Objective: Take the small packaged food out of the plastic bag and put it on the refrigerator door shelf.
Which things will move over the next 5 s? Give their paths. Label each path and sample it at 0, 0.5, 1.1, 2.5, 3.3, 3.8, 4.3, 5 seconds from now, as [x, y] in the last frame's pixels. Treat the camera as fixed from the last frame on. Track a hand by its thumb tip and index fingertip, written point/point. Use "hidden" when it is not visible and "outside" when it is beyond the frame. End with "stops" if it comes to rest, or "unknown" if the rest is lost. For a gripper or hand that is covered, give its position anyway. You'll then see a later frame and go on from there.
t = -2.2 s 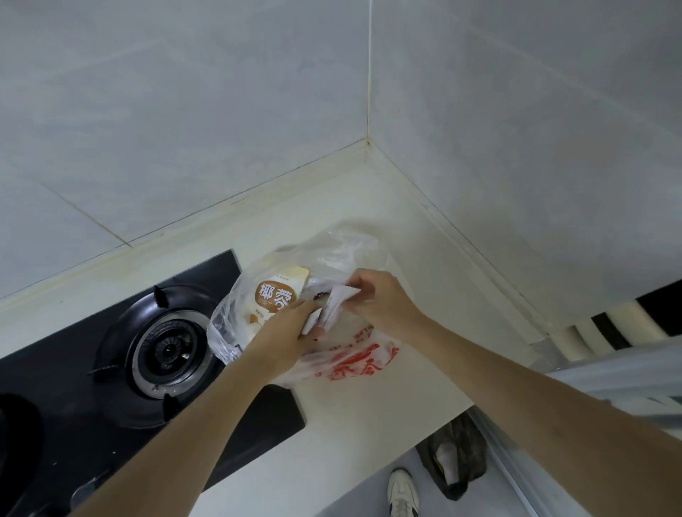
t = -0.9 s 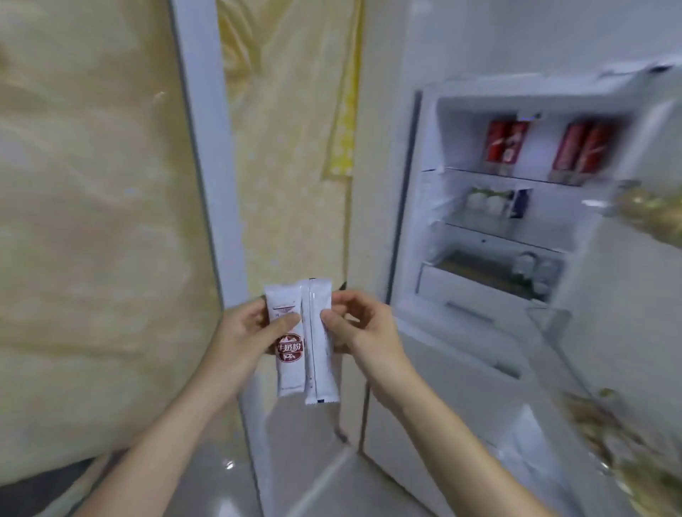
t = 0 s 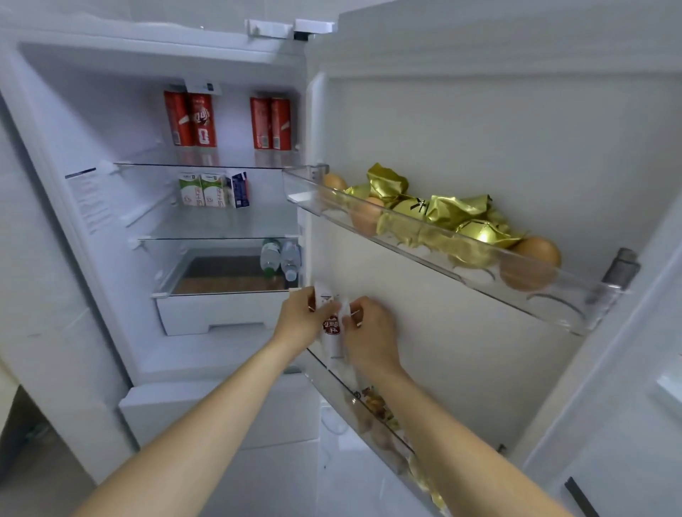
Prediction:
white stick packet with red logo: [329, 323] [307, 327] hidden hidden hidden hidden hidden hidden
left hand: [337, 302]/[334, 303] [303, 314]/[291, 286] outside unknown
right hand: [351, 318]/[349, 318] [320, 314]/[325, 307] outside unknown

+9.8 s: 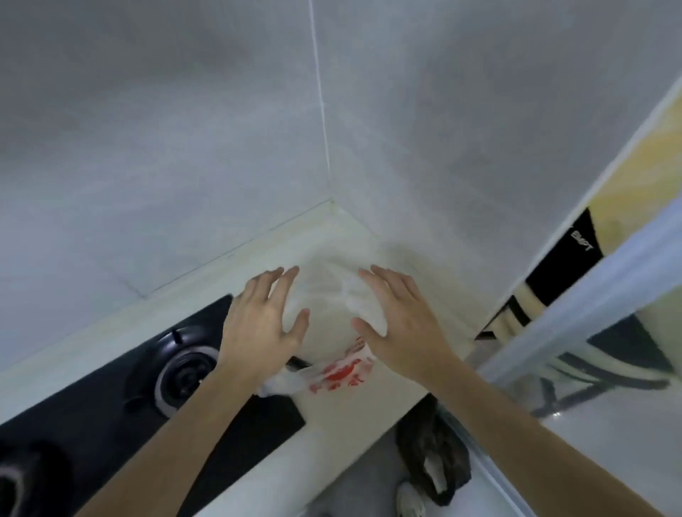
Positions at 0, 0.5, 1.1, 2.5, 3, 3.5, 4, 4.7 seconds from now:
clear plastic bag with red print: [323, 330] [313, 335] [316, 351] [320, 352] [327, 345] [329, 341] [352, 350] [340, 351]
left hand: [306, 310]/[294, 271] [294, 358]/[299, 348] [308, 387]/[289, 356] [288, 396]/[279, 394] [336, 352]/[326, 307] [335, 363]/[322, 301] [329, 393]/[322, 331] [351, 380]/[332, 348]
right hand: [356, 315]/[363, 270] [348, 350]/[337, 345] [350, 381]/[332, 341] unknown

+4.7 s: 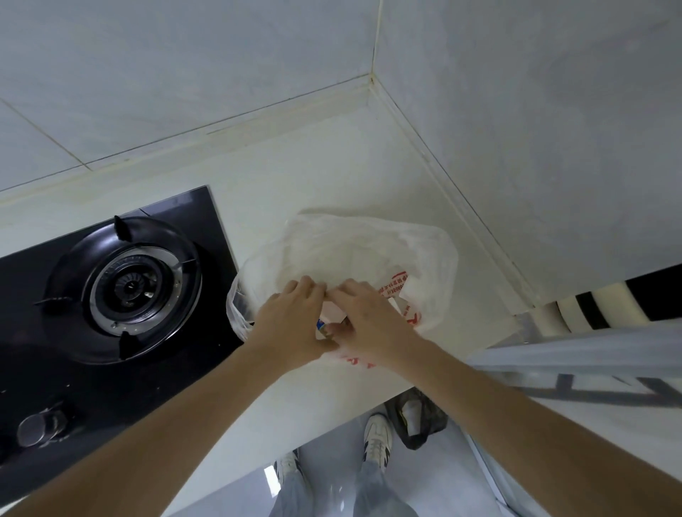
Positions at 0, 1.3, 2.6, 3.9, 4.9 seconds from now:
bunch of small white and blue packets: [324, 322] [343, 323] hidden hidden hidden
left hand: [343, 339]/[326, 290] [349, 339]/[341, 303] outside unknown
right hand: [331, 329]/[325, 302] [359, 307]/[346, 290] outside unknown

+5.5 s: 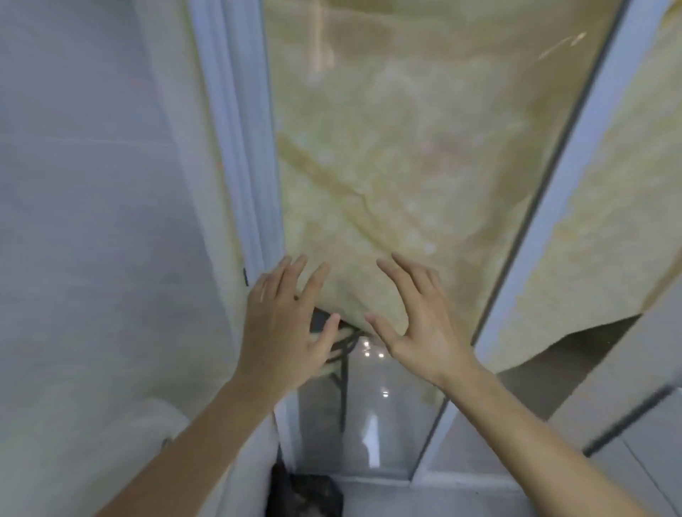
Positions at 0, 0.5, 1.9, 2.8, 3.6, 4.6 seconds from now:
small white square packet: [173, 477] [173, 477] hidden [145, 459] [357, 306] outside
small white square packet: hidden hidden [180, 444] [169, 431] [399, 307] outside
left hand: [333, 315]/[321, 269] [53, 474]/[34, 440] [175, 470]/[174, 447] [147, 460]/[137, 449] [362, 315]/[368, 301] outside
right hand: [369, 313]/[383, 263] [130, 437]/[119, 396] [190, 443]/[173, 434] [167, 432]/[167, 431] [406, 314]/[398, 308] outside

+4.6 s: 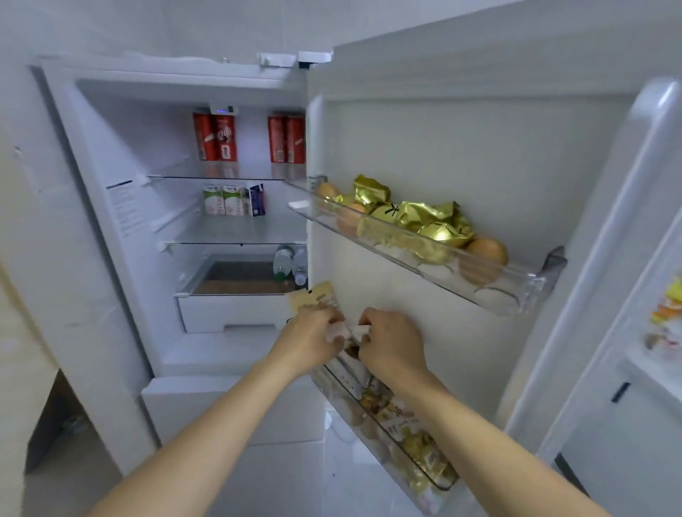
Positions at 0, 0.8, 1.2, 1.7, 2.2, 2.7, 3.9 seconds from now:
white refrigerator door: [437, 293] [437, 293] [437, 293] [430, 296] [366, 311] [234, 287] [268, 241]
left hand: [339, 338]/[342, 331] [326, 364]/[330, 337] [418, 368]/[418, 272] outside [632, 213]/[639, 111] [3, 159]/outside [119, 155]/[81, 98]
right hand: [366, 336]/[363, 332] [356, 365]/[363, 338] [457, 356]/[458, 311] [647, 316]/outside [536, 391]/[661, 274] [24, 403]/[41, 255] [141, 238]/[112, 175]

